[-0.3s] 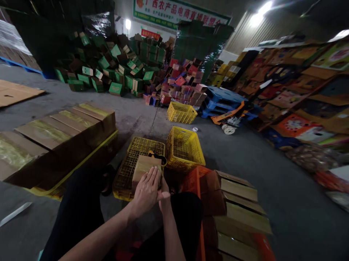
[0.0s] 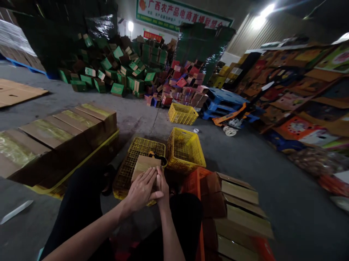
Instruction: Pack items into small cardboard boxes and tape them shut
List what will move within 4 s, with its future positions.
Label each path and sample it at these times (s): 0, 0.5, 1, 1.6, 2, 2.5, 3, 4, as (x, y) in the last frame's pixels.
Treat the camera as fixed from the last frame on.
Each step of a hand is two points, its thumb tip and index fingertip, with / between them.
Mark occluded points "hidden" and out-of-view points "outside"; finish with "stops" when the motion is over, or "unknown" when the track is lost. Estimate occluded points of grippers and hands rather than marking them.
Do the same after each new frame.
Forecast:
left hand: (162, 195)/(159, 172) (145, 189)/(143, 170) (140, 184)/(141, 169) (150, 181)/(150, 167) (149, 173)/(150, 163) (149, 172)/(151, 164) (147, 172)/(147, 162) (139, 171)/(142, 162)
right hand: (159, 175)/(158, 166) (157, 176)/(158, 166) (141, 185)/(142, 170) (149, 188)/(151, 175) (149, 182)/(149, 173) (152, 172)/(153, 163) (154, 173)/(156, 163) (144, 169)/(144, 160)

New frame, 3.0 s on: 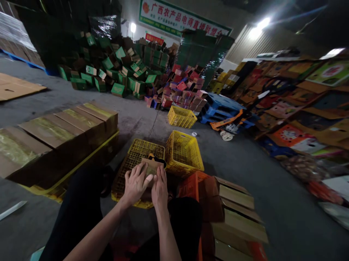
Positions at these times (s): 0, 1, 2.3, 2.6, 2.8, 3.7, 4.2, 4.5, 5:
left hand: (149, 175)/(149, 165) (141, 174)/(144, 165) (141, 175)/(144, 165) (146, 181)/(146, 166) (156, 196)/(158, 177) (157, 194)/(157, 178) (159, 194)/(158, 178) (163, 192)/(160, 174) (151, 176)/(149, 163)
right hand: (156, 176)/(158, 166) (147, 172)/(147, 163) (149, 186)/(152, 175) (161, 187)/(164, 178) (158, 179)/(160, 171) (161, 169)/(160, 165) (163, 167)/(158, 167) unknown

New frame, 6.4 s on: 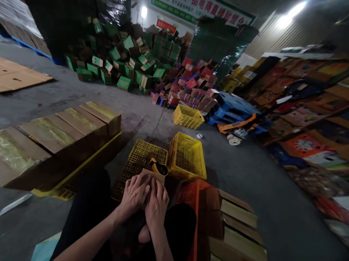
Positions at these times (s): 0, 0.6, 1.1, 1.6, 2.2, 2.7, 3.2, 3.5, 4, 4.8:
small taped brown cardboard box: (151, 186) (150, 188) (151, 192) (155, 197) (143, 191) stops
left hand: (147, 187)/(151, 176) (130, 184)/(136, 174) (134, 181)/(137, 184) unknown
right hand: (151, 192)/(152, 179) (136, 199)/(138, 183) (138, 203)/(146, 188) (171, 205)/(175, 192) (158, 204)/(163, 195) (149, 199)/(156, 191) (135, 191)/(140, 182) (136, 192)/(137, 182) (138, 201)/(138, 189) (148, 206)/(150, 196)

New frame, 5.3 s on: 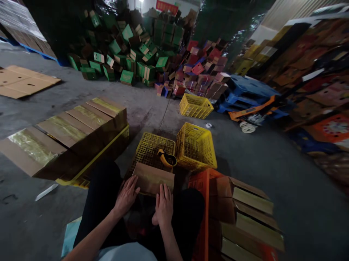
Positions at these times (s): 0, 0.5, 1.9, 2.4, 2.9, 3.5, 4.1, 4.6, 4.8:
left hand: (138, 188)/(138, 176) (133, 183)/(135, 175) (143, 182)/(144, 171) (143, 179)/(139, 167) (144, 179)/(139, 167) (151, 189)/(155, 180) (140, 181)/(139, 169) (133, 175)/(135, 168) (135, 175)/(134, 168)
right hand: (158, 194)/(161, 185) (136, 189)/(138, 179) (171, 187)/(172, 179) (169, 190)/(172, 182) (164, 198)/(168, 189) (158, 189)/(159, 179) (154, 186)/(157, 178) (136, 181)/(135, 171) (139, 181)/(139, 171)

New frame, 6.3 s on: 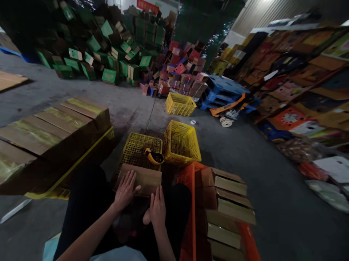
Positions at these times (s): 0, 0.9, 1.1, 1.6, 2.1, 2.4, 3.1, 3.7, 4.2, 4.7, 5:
small taped brown cardboard box: (140, 181) (141, 180) (141, 180) (131, 173) (144, 174) stops
left hand: (139, 186)/(136, 173) (124, 180)/(121, 172) (125, 176)/(121, 170) (142, 187)/(144, 169) (163, 198)/(158, 175) (152, 196)/(151, 173) (135, 195)/(137, 177) (138, 193)/(139, 177) (142, 189)/(143, 173) (139, 187)/(141, 174) (137, 187)/(140, 179)
right hand: (152, 195)/(157, 186) (154, 183)/(160, 175) (155, 180)/(162, 176) unknown

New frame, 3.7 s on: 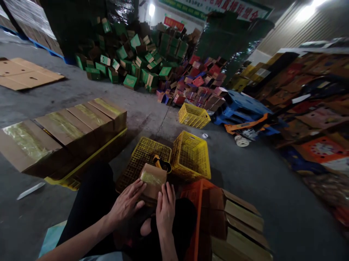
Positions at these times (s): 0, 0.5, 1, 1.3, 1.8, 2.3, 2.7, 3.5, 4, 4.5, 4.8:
left hand: (144, 202)/(147, 185) (149, 198)/(152, 182) (146, 196)/(149, 182) (144, 195)/(148, 187) (142, 195)/(147, 187) (144, 194)/(149, 184) (150, 185)/(153, 175) (150, 188)/(152, 174) (150, 188)/(152, 173) (151, 188)/(152, 173) (154, 189)/(155, 174)
right hand: (159, 194)/(162, 183) (155, 195)/(154, 183) (154, 193)/(151, 182) (148, 181)/(144, 174) (145, 176)/(143, 169) (158, 187)/(157, 177) (168, 182)/(165, 175) (165, 187)/(167, 179) (166, 189)/(167, 179) (164, 191)/(167, 180) (160, 190)/(164, 178)

